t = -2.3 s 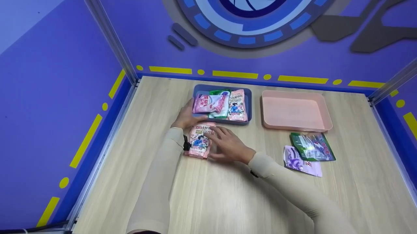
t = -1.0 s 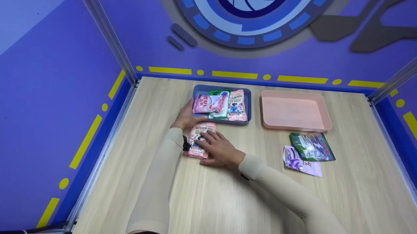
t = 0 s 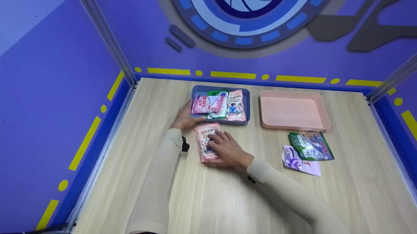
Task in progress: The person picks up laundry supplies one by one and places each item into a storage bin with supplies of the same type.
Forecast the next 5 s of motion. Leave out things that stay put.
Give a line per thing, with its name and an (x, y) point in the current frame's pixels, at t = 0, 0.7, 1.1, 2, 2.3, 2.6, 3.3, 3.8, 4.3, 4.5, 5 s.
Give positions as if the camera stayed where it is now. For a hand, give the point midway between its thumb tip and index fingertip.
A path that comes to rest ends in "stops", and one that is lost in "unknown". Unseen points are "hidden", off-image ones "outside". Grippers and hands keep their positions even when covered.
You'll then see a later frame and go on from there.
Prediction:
pale pink laundry pouch with cartoon print: (209, 142) (217, 142) (218, 141) (221, 141) stops
right hand: (209, 156) (216, 157) (219, 155) (224, 155) (225, 154) (226, 154) (227, 154) (227, 153) stops

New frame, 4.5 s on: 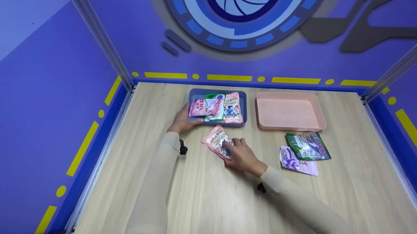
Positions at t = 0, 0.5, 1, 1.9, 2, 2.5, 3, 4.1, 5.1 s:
pale pink laundry pouch with cartoon print: (220, 143) (221, 142) (222, 142) (225, 142) (225, 142) (226, 142) (226, 142) (227, 140) (226, 134)
right hand: (225, 155) (228, 155) (230, 156) (234, 155) (235, 155) (236, 154) (238, 153) (239, 151) (239, 145)

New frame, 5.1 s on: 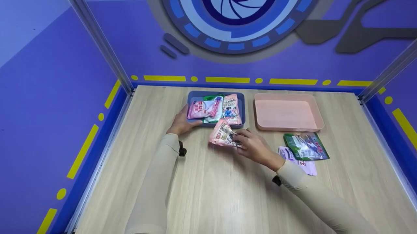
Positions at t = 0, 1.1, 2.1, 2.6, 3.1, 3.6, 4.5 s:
pale pink laundry pouch with cartoon print: (225, 135) (225, 126) (225, 114) (223, 110) (224, 107) (224, 103) (227, 98)
right hand: (237, 146) (236, 137) (236, 127) (235, 123) (235, 120) (234, 116) (235, 111)

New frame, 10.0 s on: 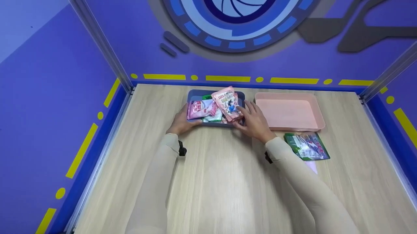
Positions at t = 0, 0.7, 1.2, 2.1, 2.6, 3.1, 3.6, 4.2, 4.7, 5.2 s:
left hand: (197, 114) (197, 114) (197, 114) (213, 112) (239, 114) (258, 119) (264, 120) stops
right hand: (238, 118) (257, 121) (269, 126) (285, 132) (293, 138) (297, 142) (300, 143) (300, 144) stops

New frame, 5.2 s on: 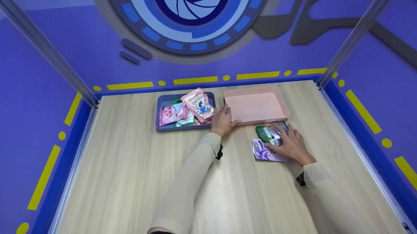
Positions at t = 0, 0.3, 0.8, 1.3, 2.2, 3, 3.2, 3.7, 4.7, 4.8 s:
dark green laundry pouch: (274, 135) (274, 134) (275, 133) (276, 133) (277, 132) (278, 131) (279, 131) (282, 131) stops
right hand: (273, 137) (272, 137) (273, 137) (274, 136) (275, 136) (278, 136) (278, 136) (279, 136) (284, 135) (284, 134)

